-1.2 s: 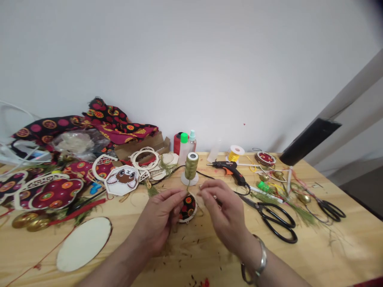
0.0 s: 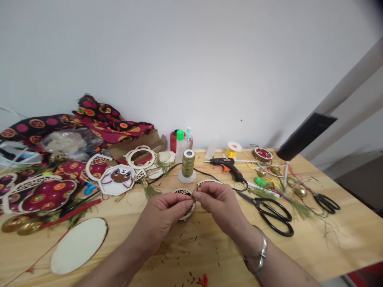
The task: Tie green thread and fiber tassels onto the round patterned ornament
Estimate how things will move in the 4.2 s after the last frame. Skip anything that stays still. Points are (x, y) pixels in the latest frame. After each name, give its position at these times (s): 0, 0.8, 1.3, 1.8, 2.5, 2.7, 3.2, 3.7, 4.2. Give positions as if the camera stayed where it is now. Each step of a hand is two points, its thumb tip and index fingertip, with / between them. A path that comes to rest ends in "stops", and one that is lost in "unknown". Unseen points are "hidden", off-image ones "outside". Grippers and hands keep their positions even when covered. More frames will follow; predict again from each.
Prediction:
bundle of green thread strands: (193, 199) (196, 201) (191, 195) (189, 197) (194, 193) (194, 192) (197, 193) (200, 191) (196, 197)
left hand: (195, 201)/(197, 202) (195, 206)/(197, 212) (192, 198)/(193, 206) (190, 199)/(191, 206) (191, 198)/(194, 193) (187, 197)/(190, 197) (197, 212)/(201, 220) (176, 192)/(178, 207) (165, 183)/(169, 172)
right hand: (194, 194)/(199, 204) (195, 189)/(199, 198) (188, 194)/(188, 201) (187, 197)/(194, 201) (198, 188)/(200, 194) (200, 186)/(201, 193) (198, 187)/(201, 196) (202, 182)/(208, 191) (197, 192)/(202, 199)

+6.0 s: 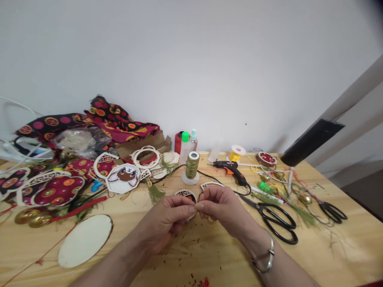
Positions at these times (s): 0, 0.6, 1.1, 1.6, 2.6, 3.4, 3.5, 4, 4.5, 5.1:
bundle of green thread strands: (196, 207) (195, 198) (191, 195) (189, 191) (192, 192) (195, 200) stops
left hand: (198, 208)/(195, 211) (194, 199)/(195, 205) (190, 192)/(190, 195) (191, 194)/(188, 200) (193, 195)/(193, 201) (197, 202)/(198, 211) (196, 203)/(198, 210) (197, 202)/(196, 213) (196, 202)/(194, 211) (196, 201)/(195, 209)
right hand: (194, 206)/(201, 207) (199, 200)/(193, 198) (196, 208)/(197, 217) (202, 202)/(197, 206) (212, 180)/(205, 180) (195, 200)/(198, 201) (194, 200)/(200, 202) (195, 199)/(201, 203) (195, 201)/(197, 202) (199, 197)/(200, 201)

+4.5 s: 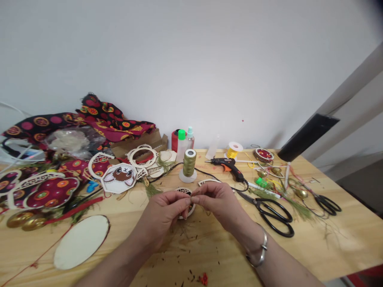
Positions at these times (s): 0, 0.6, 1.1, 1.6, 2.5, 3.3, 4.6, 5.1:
bundle of green thread strands: (191, 199) (194, 198) (196, 198) (196, 194) (194, 193) (195, 193) (194, 191) (203, 200)
left hand: (193, 199)/(191, 209) (193, 199)/(192, 207) (195, 205)/(196, 210) (192, 199)/(195, 203) (187, 193)/(190, 195) (189, 194)/(189, 201) (185, 193)/(186, 194) (200, 219)/(205, 223)
right hand: (191, 198)/(194, 199) (196, 194)/(197, 198) (199, 192)/(200, 195) (199, 189)/(201, 192) (199, 189)/(204, 193) (198, 188)/(205, 193) (199, 188)/(204, 192) (202, 182)/(205, 191)

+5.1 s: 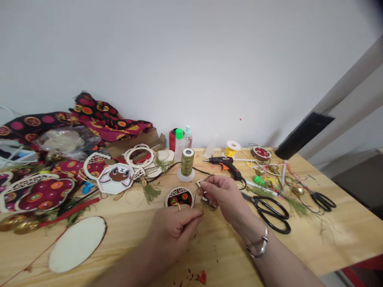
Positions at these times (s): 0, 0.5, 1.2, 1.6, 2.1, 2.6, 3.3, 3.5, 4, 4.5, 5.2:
bundle of green thread strands: (200, 199) (202, 186) (181, 190) (182, 194) (183, 198) (183, 198) (183, 191) (178, 193) (173, 188) (186, 195) (187, 193)
right hand: (200, 182)/(203, 191) (200, 181)/(205, 189) (178, 189)/(185, 193) (179, 193)/(187, 196) (180, 193)/(189, 198) (180, 195)/(190, 199) (189, 193)/(189, 202) (185, 200)/(188, 212) (169, 230)/(175, 227) (185, 189)/(191, 195) (186, 190)/(190, 197)

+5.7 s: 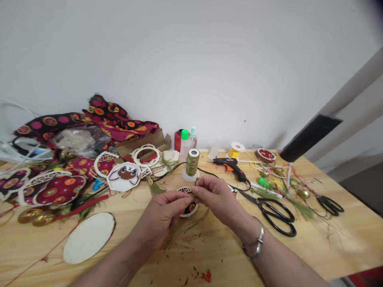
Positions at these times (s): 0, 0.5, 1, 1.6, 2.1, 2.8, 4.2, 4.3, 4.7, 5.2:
left hand: (193, 199)/(196, 199) (191, 195)/(194, 198) (190, 195)/(191, 197) (187, 191)/(192, 194) (193, 196)/(195, 187) (190, 193)/(190, 203) (194, 203)/(195, 208) (193, 203)/(197, 206) (190, 204)/(197, 202) (159, 175)/(161, 170)

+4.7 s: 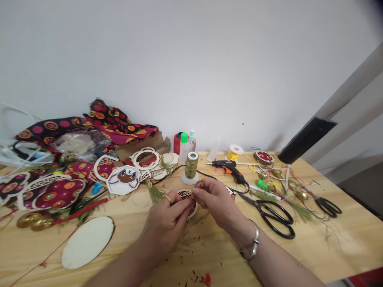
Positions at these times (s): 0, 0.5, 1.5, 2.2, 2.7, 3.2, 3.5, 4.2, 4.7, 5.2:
bundle of green thread strands: (193, 194) (196, 191) (188, 195) (189, 199) (189, 199) (189, 200) (188, 200) (180, 195) (180, 189) (187, 195)
left hand: (189, 207)/(196, 204) (158, 178)/(161, 173) (188, 199)/(192, 198) (190, 202)/(191, 203) (191, 203)/(190, 205) (190, 203)/(190, 207) (190, 203)/(190, 206) (180, 189)/(178, 191) (182, 191)/(179, 193) (189, 198)/(190, 201)
right hand: (192, 189)/(197, 194) (194, 187)/(199, 192) (190, 196)/(192, 198) (185, 198)/(194, 200) (187, 200)/(193, 203) (187, 201)/(192, 201) (187, 199)/(191, 202) (188, 209)/(191, 222) (189, 202)/(188, 206) (185, 194)/(189, 196)

